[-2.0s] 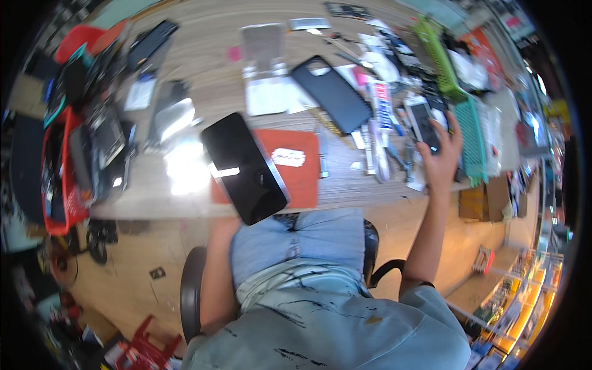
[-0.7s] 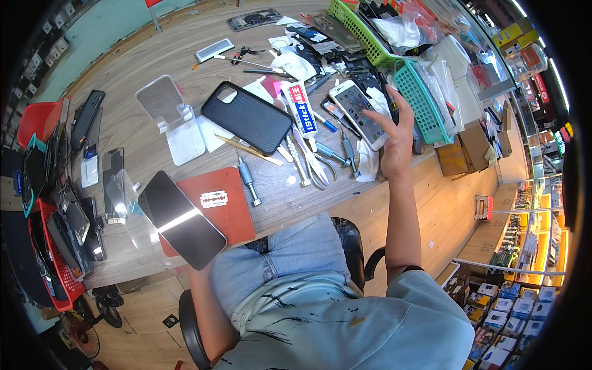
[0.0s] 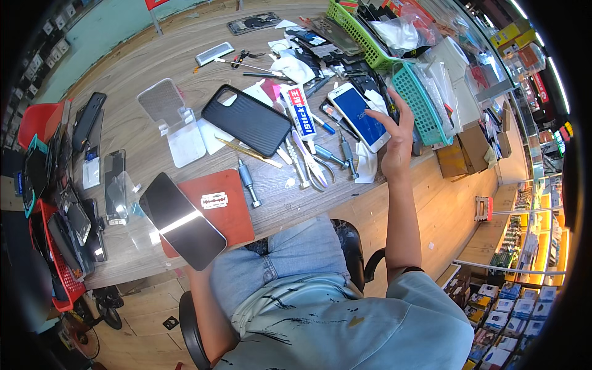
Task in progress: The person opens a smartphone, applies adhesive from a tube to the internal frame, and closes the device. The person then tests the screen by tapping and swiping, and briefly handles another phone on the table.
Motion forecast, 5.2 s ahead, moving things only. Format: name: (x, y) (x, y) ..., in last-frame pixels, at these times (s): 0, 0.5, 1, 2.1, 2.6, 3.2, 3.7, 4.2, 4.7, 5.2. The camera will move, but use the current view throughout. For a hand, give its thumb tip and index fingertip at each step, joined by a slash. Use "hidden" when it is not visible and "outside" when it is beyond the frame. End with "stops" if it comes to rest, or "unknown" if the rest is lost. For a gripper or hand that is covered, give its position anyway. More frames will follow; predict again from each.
large black-screened smartphone: (182, 222) (182, 222) (182, 222) (182, 222) (182, 222) (187, 213) (174, 214) (150, 212) (153, 202) (157, 196)
left hand: (206, 240)/(194, 228) (213, 234)/(191, 221) (214, 272)/(158, 260) (230, 253)/(139, 228) (226, 255)/(145, 224) (170, 217)/(147, 207) (152, 213)/(135, 203) (126, 210)/(132, 186) (131, 200)/(133, 170) (135, 184)/(137, 162)
right hand: (398, 138)/(368, 110) (403, 137)/(375, 103) (220, 233)/(215, 190) (193, 204)/(193, 185) (197, 224)/(193, 188) (201, 263)/(207, 206) (276, 213)/(290, 161) (357, 155)/(369, 123) (362, 149)/(371, 113) (358, 151)/(367, 113)

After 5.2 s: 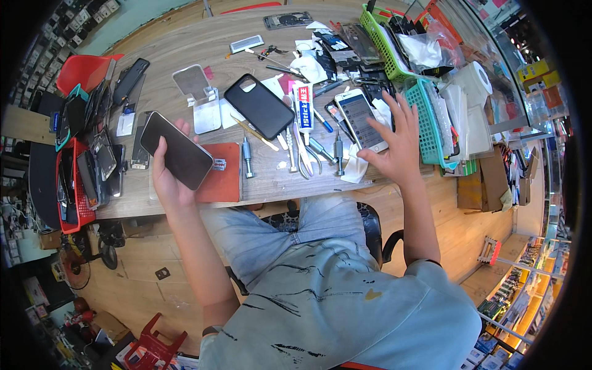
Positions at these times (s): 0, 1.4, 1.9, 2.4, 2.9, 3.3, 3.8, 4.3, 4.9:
large black-screened smartphone: (177, 152) (192, 174) (230, 214) (246, 216) (253, 222) (251, 226) (249, 225) (256, 215) (297, 239)
left hand: (161, 139)/(166, 122) (172, 163)/(181, 145) (214, 212)/(222, 180) (241, 209)/(243, 189) (238, 210)/(254, 178) (212, 223)/(243, 170) (210, 226)/(239, 169) (249, 211)/(256, 170) (270, 258)/(280, 230)
right hand: (354, 153)/(372, 121) (294, 190)/(292, 170) (272, 222)/(263, 217) (280, 225)/(273, 223) (290, 226)/(282, 226) (293, 226)/(283, 226) (291, 228)/(282, 227) (296, 218)/(287, 217) (331, 232)/(329, 223)

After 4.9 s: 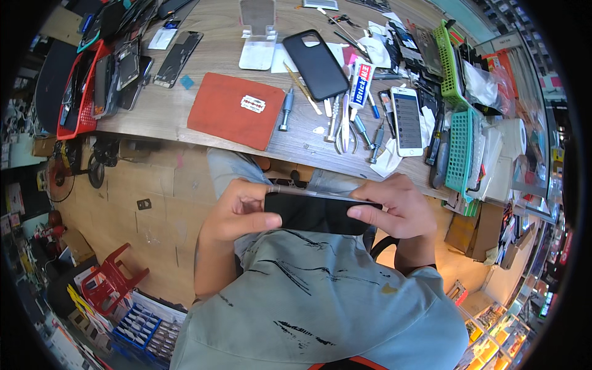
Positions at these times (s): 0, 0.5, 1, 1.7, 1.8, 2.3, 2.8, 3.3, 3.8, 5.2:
large black-screened smartphone: (319, 211) (313, 202) (313, 219) (314, 218) (314, 217) (319, 218) (319, 218) (322, 218) (323, 218) (320, 223)
left hand: (281, 222)/(300, 195) (308, 214)/(309, 205) (327, 222)/(332, 211) (329, 220)/(330, 216) (327, 220)/(330, 213) (331, 222)/(336, 212) (332, 222)/(336, 214) (332, 222)/(336, 212) (329, 229)/(334, 217) (331, 227)/(339, 218)
right hand: (350, 215)/(350, 205) (341, 198)/(342, 181) (362, 176)/(366, 152) (380, 126)/(402, 101) (386, 130)/(408, 104) (402, 161)/(424, 144) (395, 163)/(416, 146) (389, 175)/(403, 148) (350, 214)/(349, 202) (388, 135)/(412, 111)

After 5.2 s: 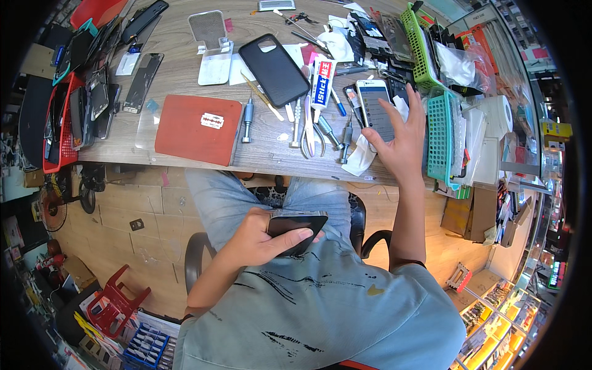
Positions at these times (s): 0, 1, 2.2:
large black-screened smartphone: (294, 231) (293, 231) (271, 217)
left hand: (305, 234)/(314, 224) (307, 231)/(313, 227) (283, 212)/(292, 202)
right hand: (359, 131)/(383, 102) (360, 160)/(382, 130) (359, 341)/(308, 296)

